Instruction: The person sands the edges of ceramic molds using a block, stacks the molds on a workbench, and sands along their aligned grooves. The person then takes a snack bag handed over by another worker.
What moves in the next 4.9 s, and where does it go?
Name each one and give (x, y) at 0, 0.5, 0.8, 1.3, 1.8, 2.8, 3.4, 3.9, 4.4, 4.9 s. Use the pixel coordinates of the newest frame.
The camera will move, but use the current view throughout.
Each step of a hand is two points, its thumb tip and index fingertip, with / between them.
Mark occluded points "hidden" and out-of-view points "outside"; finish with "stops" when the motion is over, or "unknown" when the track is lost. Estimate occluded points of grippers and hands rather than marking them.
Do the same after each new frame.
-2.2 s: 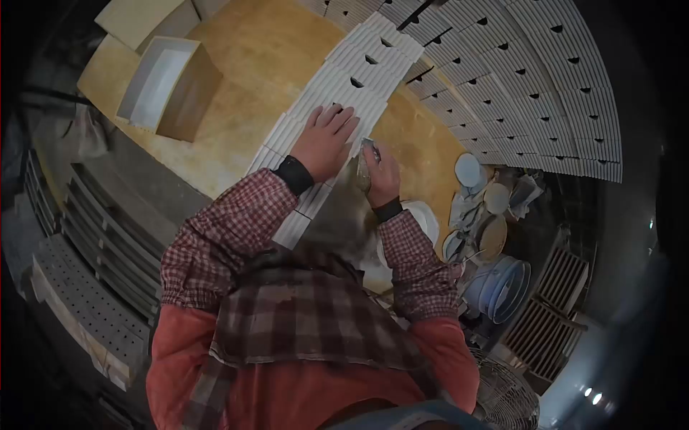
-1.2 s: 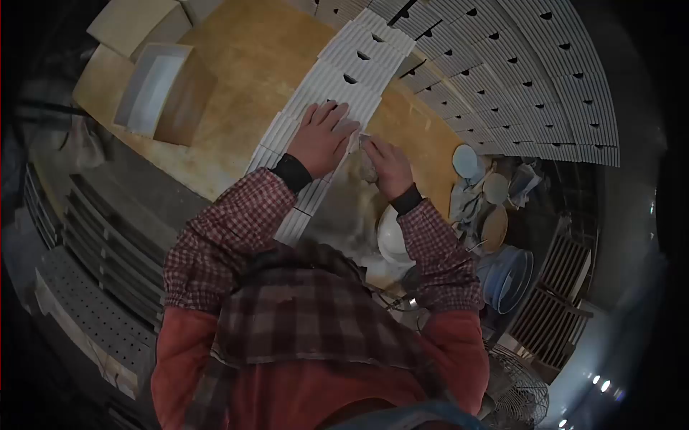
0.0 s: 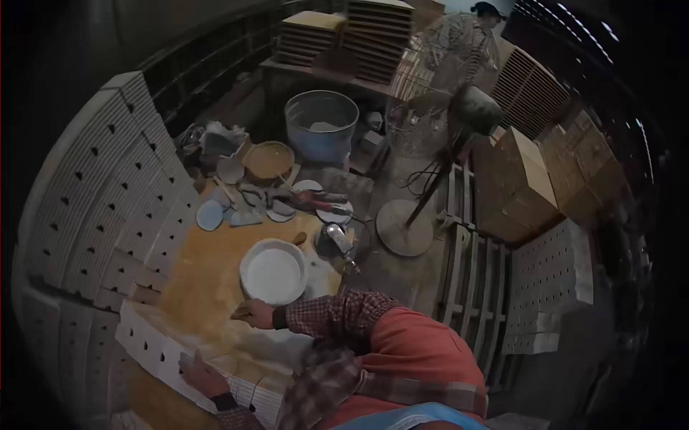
metal putty scraper: (241, 313) (295, 302) (294, 303) (298, 291) (292, 277) (267, 279) (258, 295) (223, 335) (208, 352) (202, 353)
left hand: (203, 365)/(197, 353) (212, 351)/(203, 340) (207, 357)/(198, 346) (207, 369)/(193, 356) (205, 369)/(189, 358) (207, 373)/(189, 360) (206, 373)/(189, 359) (205, 378)/(186, 369) (204, 382)/(185, 374) (204, 380)/(190, 368)
right hand: (235, 320)/(238, 316) (293, 310)/(291, 307) (287, 309)/(291, 308) (293, 298)/(292, 295) (288, 286)/(292, 284) (266, 291)/(273, 288) (256, 307)/(261, 307) (225, 342)/(216, 340) (213, 352)/(197, 355) (207, 351)/(194, 358)

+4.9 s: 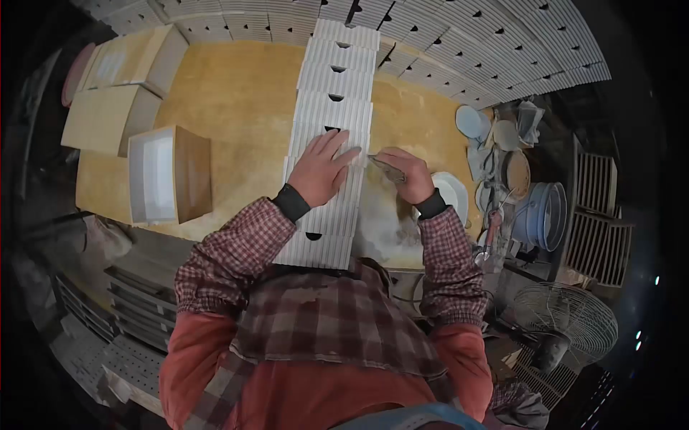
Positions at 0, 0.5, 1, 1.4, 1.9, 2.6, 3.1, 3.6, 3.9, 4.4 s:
metal putty scraper: (388, 168) (392, 149) (398, 177) (382, 180) (389, 187) (373, 198) (403, 249) (416, 252) (424, 254) (439, 258)
left hand: (342, 168)/(357, 149) (342, 168)/(355, 146) (346, 168)/(369, 150) (348, 168)/(360, 156) (348, 167)/(360, 154) (350, 170)/(361, 161) (355, 194)/(371, 178) (350, 190)/(364, 166) (348, 185)/(360, 160) (352, 191)/(371, 167)
right hand: (390, 173)/(378, 157) (389, 151)/(382, 138) (392, 178)/(386, 169) (383, 189)/(379, 171) (391, 189)/(385, 171) (378, 203)/(373, 184) (397, 251)/(403, 240) (401, 312)/(405, 304) (405, 297)/(409, 290) (427, 274)/(437, 265)

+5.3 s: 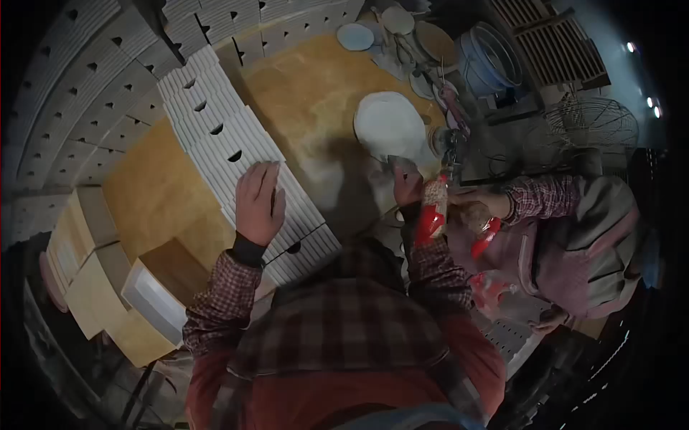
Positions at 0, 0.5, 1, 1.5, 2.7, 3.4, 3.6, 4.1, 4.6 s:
metal putty scraper: (389, 164) (376, 136) (323, 174) (305, 206) (377, 228) (401, 219) (392, 214) (388, 194) (388, 213)
left hand: (277, 194)/(275, 165) (279, 192)/(278, 168) (275, 196)/(275, 174) (276, 196)/(277, 175) (290, 202)/(292, 189) (289, 198)/(289, 184) (284, 195)/(286, 180) (280, 227)/(279, 207) (310, 244)/(298, 229)
right hand: (395, 174)/(395, 174) (370, 138)/(377, 140) (332, 176)/(324, 169) (322, 198)/(308, 185) (365, 228)/(361, 224) (381, 218)/(380, 221) (381, 212)/(379, 216) (382, 198)/(382, 194) (335, 219)/(330, 189)

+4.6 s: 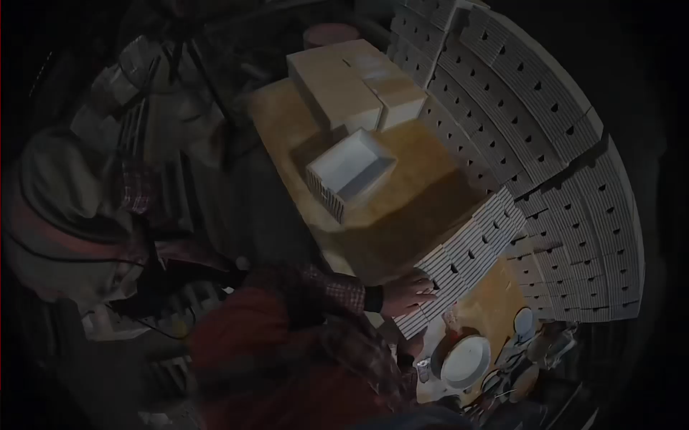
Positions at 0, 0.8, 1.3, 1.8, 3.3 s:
red and clear snack bag: (451, 320) (472, 315) (484, 312) hidden hidden
red and clear snack bag: hidden hidden (447, 304) (500, 314) (292, 77)
left hand: (416, 308)/(435, 298) (421, 301)/(438, 290) (423, 301)/(439, 293) (421, 301)/(438, 296) (232, 184)/(234, 177)
right hand: (403, 327)/(426, 322) (438, 315)/(457, 296) (448, 314)/(470, 302) (487, 317)/(516, 311) (291, 88)/(303, 55)

